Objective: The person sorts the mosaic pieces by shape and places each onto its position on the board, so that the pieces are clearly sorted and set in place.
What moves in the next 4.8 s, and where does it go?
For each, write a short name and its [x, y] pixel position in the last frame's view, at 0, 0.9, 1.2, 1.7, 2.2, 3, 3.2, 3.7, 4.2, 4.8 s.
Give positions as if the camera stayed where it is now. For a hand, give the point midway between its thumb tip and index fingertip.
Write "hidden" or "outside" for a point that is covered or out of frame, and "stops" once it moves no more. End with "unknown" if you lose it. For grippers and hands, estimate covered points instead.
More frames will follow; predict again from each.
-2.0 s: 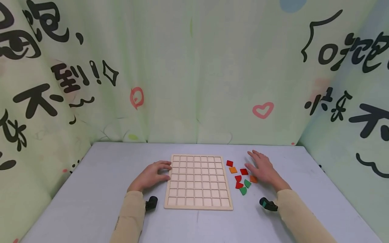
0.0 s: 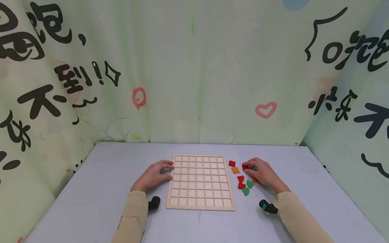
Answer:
red square tile: [245, 168] [234, 158] [225, 159] [208, 163] [198, 167] [193, 170] stops
right hand: [247, 167] [237, 157] [227, 158] [211, 162] [201, 166] [196, 168] stops

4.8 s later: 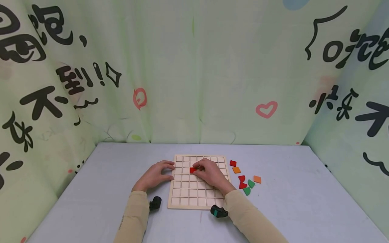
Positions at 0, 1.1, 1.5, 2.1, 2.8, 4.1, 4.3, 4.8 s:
right hand: [198, 169] [217, 159] [224, 157] [235, 159] [255, 170] [259, 177] [259, 177] [258, 173]

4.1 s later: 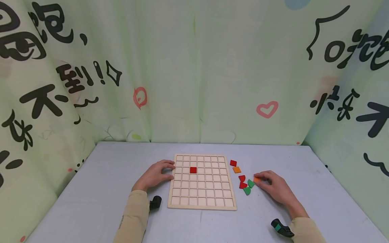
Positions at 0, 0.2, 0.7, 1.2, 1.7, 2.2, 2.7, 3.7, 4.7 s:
orange square tile: [257, 180] [257, 179] [257, 176] [243, 165] [228, 163] [215, 163] [208, 166] [201, 170] [200, 170]
right hand: [259, 177] [259, 177] [258, 173] [245, 163] [230, 161] [218, 162] [211, 164] [204, 168] [204, 168]

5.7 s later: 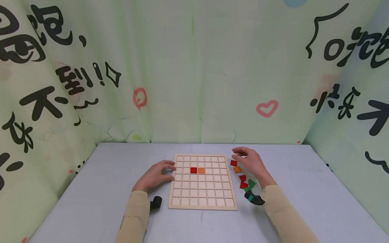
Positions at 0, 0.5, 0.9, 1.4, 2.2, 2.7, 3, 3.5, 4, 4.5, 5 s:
red square tile: [234, 163] [234, 163] [234, 163] [234, 163] [232, 162] [232, 162] [232, 162] [234, 160] [232, 157] [226, 159] [217, 164]
right hand: [236, 152] [244, 156] [242, 158] [239, 161] [237, 160] [237, 161] [237, 160] [238, 158] [236, 155] [231, 158] [222, 162]

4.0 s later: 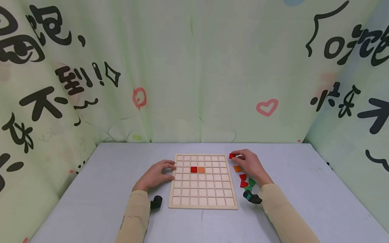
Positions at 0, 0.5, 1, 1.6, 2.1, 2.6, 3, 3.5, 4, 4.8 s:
red square tile: [232, 156] [226, 158] [217, 163] [210, 168] stops
right hand: [237, 155] [231, 157] [222, 161] [215, 166] [215, 168] [214, 167] [214, 167] [214, 166] [223, 163] [247, 168]

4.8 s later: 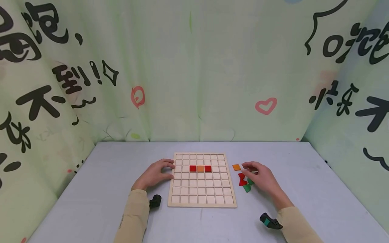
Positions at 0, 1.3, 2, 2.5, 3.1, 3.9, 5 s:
orange square tile: [236, 167] [236, 167] [236, 167] [236, 167] [236, 167] [234, 162] [216, 165]
right hand: [246, 167] [243, 166] [239, 165] [241, 165] [241, 166] [239, 160] [222, 164]

